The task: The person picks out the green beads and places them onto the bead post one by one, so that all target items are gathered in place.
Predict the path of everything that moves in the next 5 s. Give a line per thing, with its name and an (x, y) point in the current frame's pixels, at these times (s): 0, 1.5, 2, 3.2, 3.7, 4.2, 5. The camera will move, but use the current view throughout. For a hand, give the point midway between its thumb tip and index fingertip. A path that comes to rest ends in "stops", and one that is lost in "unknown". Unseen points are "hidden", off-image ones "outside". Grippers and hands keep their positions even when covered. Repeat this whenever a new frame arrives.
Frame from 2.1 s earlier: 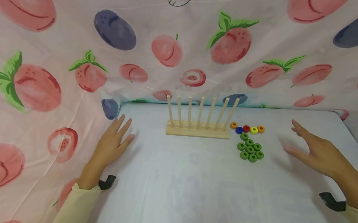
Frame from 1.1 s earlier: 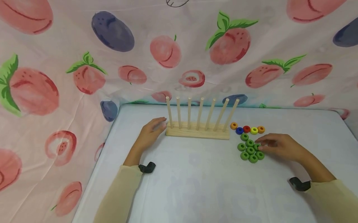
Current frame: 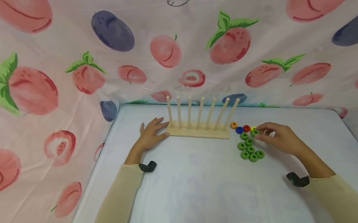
green wooden bead: (255, 133) (218, 94) (215, 101) (206, 128) stops
right hand: (256, 134) (219, 95) (216, 102) (215, 103) (224, 102) (242, 117) (253, 139)

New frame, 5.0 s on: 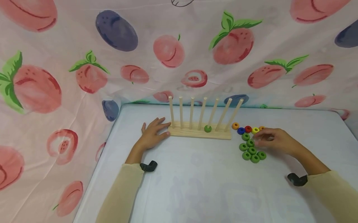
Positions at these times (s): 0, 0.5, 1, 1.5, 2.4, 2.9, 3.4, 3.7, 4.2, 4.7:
green wooden bead: (251, 143) (250, 141) (251, 140) (252, 136) (256, 120) (256, 107) (248, 96) (238, 92) (222, 95) (217, 101)
right hand: (255, 140) (251, 141) (251, 140) (254, 137) (257, 121) (257, 108) (249, 96) (239, 93) (223, 96) (217, 102)

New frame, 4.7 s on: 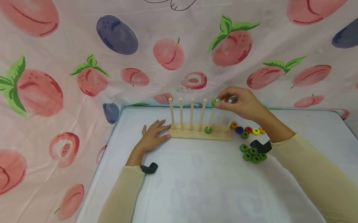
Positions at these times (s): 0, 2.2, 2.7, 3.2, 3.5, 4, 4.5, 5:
green wooden bead: (216, 102) (209, 128) stops
green wooden bead: (245, 135) (245, 135) (245, 135) (245, 135) (245, 135) (245, 136) (246, 135) (249, 127)
right hand: (217, 103) (220, 102) (235, 114) (246, 127) (246, 135) (245, 136) (246, 136) (249, 128)

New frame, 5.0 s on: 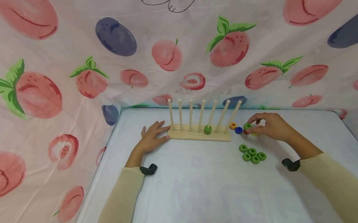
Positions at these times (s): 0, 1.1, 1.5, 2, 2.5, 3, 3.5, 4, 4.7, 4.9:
green wooden bead: (247, 127) (253, 100) (246, 90) (221, 95) (216, 101) (217, 101) (217, 101) (216, 101) (213, 109) (208, 126)
right hand: (248, 128) (252, 101) (245, 91) (221, 96) (216, 102) stops

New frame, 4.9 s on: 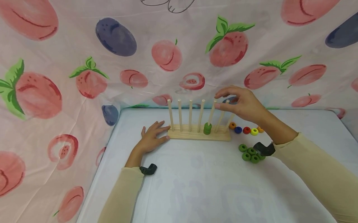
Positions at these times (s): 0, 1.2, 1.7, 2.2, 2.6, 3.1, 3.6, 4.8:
green wooden bead: (261, 157) (261, 157) (261, 157) (261, 155) (261, 153) (260, 142) (258, 123) (219, 94)
right hand: (216, 103) (254, 131) (256, 147) (259, 156) (258, 154) (258, 142) (256, 125) (217, 97)

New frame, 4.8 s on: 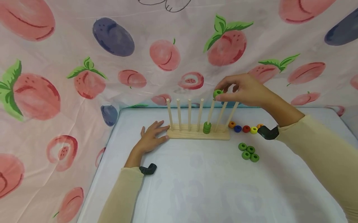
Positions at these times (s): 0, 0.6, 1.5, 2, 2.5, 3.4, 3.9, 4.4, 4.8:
green wooden bead: (218, 94) (214, 100) (213, 101) (208, 122) stops
right hand: (216, 96) (213, 103) (213, 104) (216, 105) (232, 107) (249, 132) (251, 146) stops

